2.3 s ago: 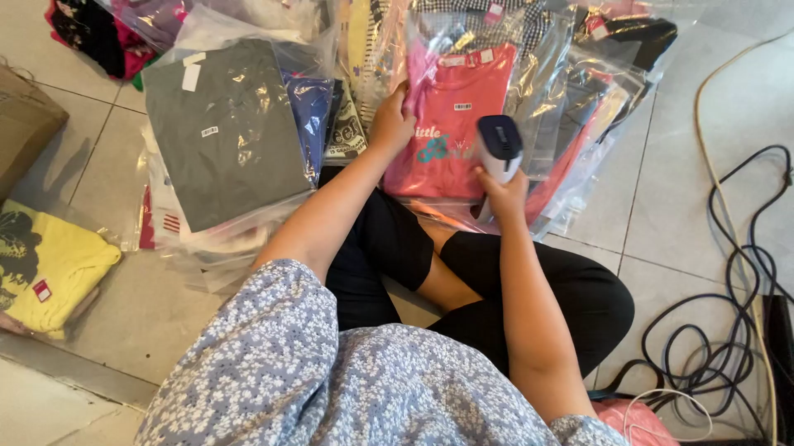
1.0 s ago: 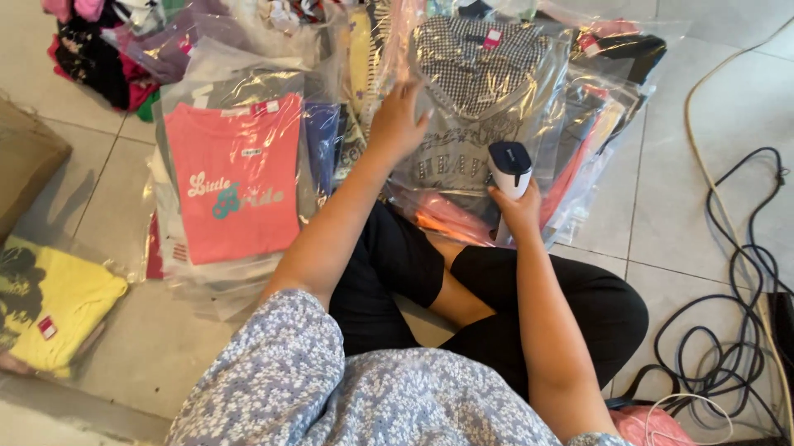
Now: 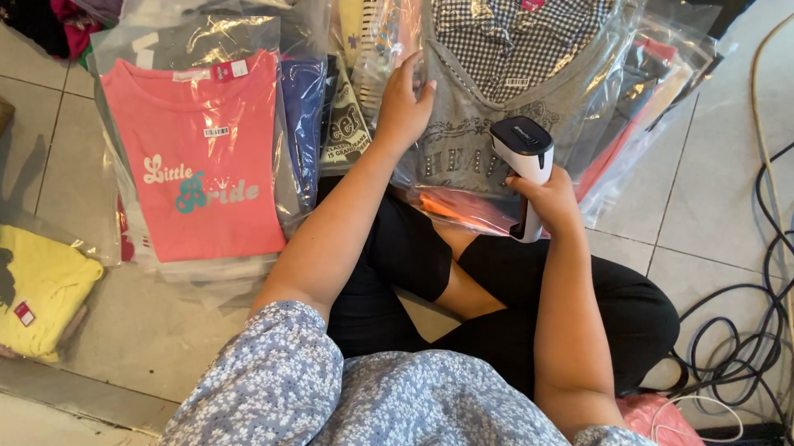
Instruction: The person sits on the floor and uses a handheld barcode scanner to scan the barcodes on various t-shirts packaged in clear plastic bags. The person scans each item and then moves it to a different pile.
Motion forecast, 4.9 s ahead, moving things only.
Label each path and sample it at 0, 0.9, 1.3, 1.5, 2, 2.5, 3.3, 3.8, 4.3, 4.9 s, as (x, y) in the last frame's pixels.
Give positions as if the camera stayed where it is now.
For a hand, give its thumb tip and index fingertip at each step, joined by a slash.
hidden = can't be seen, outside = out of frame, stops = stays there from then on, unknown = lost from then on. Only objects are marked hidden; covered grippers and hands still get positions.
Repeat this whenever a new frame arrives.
left hand: (434, 83)/(421, 50) (429, 81)/(409, 52) (429, 78)/(414, 53) (430, 76)/(414, 51) (429, 64)/(426, 54) stops
right hand: (511, 182)/(525, 179) (502, 163)/(519, 159) (501, 163)/(518, 160) (500, 164)/(517, 158) (500, 165)/(518, 161) (498, 165)/(515, 161) stops

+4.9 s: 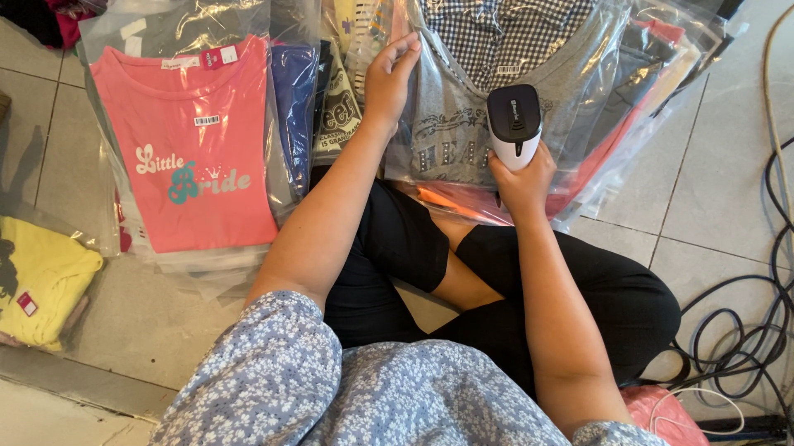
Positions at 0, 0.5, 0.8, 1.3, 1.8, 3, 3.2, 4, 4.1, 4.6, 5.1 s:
black and white barcode scanner: (514, 126) (513, 126) (513, 126) (513, 126) (512, 126) (512, 126) (512, 127) (511, 126) (511, 127) (511, 131) (538, 141)
left hand: (418, 46)/(418, 34) (418, 45)/(418, 34) (418, 45)/(417, 33) (418, 45)/(417, 34) (418, 45)/(417, 35) (418, 57)/(402, 37) (419, 57)/(402, 37) (421, 60)/(403, 37) (421, 60)/(403, 35) (441, 72)/(427, 55) (452, 87)/(451, 56)
right hand: (493, 153)/(509, 150) (493, 154)/(510, 149) (493, 154)/(509, 147) (494, 153)/(509, 148) (492, 155)/(509, 148) (492, 155)/(507, 145) (491, 156)/(508, 145) (492, 155)/(507, 146) (490, 155)/(507, 146) (492, 161)/(507, 153) (509, 170)/(529, 162)

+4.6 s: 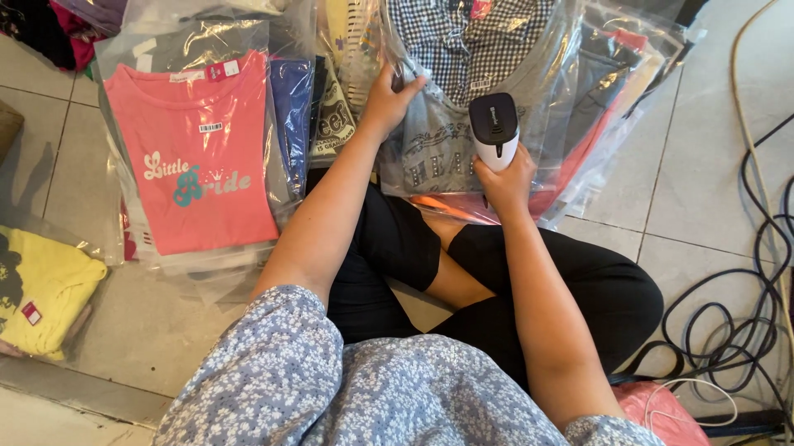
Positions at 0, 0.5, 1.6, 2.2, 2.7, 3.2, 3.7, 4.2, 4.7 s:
black and white barcode scanner: (495, 130) (520, 139) (548, 146) (533, 138) (517, 121) (509, 123) (487, 134) (476, 137) (476, 137)
bagged gray t-shirt with checkered collar: (471, 87) (484, 77) (201, 147) stops
bagged plain gray t-shirt: hidden (515, 106) (515, 106) (515, 106) (493, 95) (474, 102) (464, 92) stops
left hand: (428, 77)/(415, 63) (437, 88)/(436, 61) (328, 95)/(302, 33) (437, 114)/(427, 86) (436, 92)/(430, 89) (432, 82)/(410, 68) (403, 68)/(404, 59) (421, 76)/(378, 74) (420, 76)/(403, 66)
right hand: (478, 158)/(493, 150) (495, 167)/(514, 158) (519, 160)/(538, 157) (507, 156)/(535, 140) (497, 148)/(515, 133) (495, 153)/(512, 139) (472, 163)/(490, 154) (464, 167)/(479, 154) (464, 166)/(479, 153)

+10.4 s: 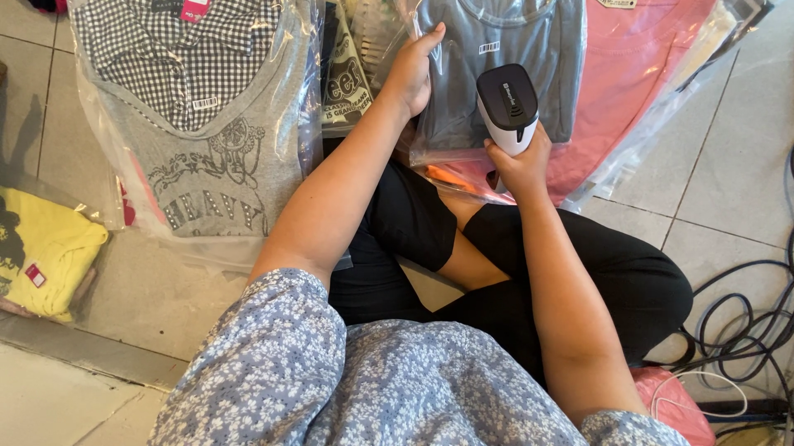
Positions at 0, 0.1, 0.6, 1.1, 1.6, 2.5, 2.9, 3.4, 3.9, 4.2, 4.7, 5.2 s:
black and white barcode scanner: (507, 109) (507, 109) (507, 109) (507, 110) (506, 109) (503, 110) (552, 111) (566, 122) (545, 126) (545, 123) (550, 121) (552, 121)
bagged plain gray t-shirt: (498, 57) (497, 57) (497, 56) (497, 57) (497, 57) (494, 51) (506, 41) (282, 90) (201, 140) (195, 132) (188, 54) (191, 42)
left hand: (444, 28)/(448, 24) (444, 28)/(447, 23) (444, 29)/(446, 21) (444, 29)/(448, 24) (445, 29)/(450, 23) (460, 35)/(428, 16) (459, 65)/(475, 31) outside (92, 107)/outside (346, 201)/(302, 137) (264, 164)/(272, 122) (417, 137)/(403, 90)
right hand: (489, 143)/(508, 129) (489, 142)/(509, 130) (490, 142)/(508, 131) (491, 143)/(508, 134) (489, 142)/(507, 131) (486, 143)/(505, 123) (523, 135)/(525, 125) (539, 140)/(556, 138) (518, 147)/(531, 143) (517, 145)/(534, 141) (519, 143)/(534, 142) (521, 145)/(550, 132)

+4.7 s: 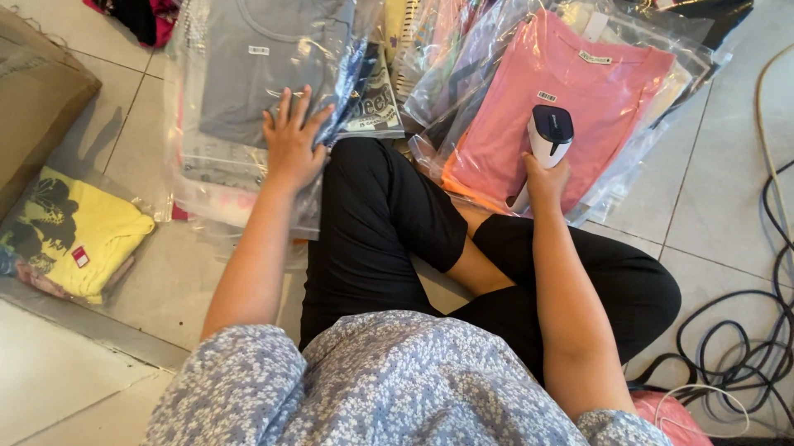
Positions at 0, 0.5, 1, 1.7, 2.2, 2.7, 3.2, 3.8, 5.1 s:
black and white barcode scanner: (550, 138) (552, 135) (558, 125) (551, 129) (542, 113) (531, 115) (521, 121) stops
bagged plain pink t-shirt: (555, 111) (555, 111) (555, 111) (553, 56) (530, 48) (526, 57) stops
left hand: (319, 145)/(332, 109) (445, 123)/(436, 87) (480, 104)/(482, 88) (488, 91)/(476, 85) (479, 53)/(454, 53) (457, 65)/(465, 64) stops
right hand: (525, 155)/(537, 155) (526, 154)/(550, 145) (534, 131)/(553, 126) (522, 144)/(539, 139) (519, 135)/(536, 124) (507, 137)/(523, 132) (502, 143)/(519, 140) stops

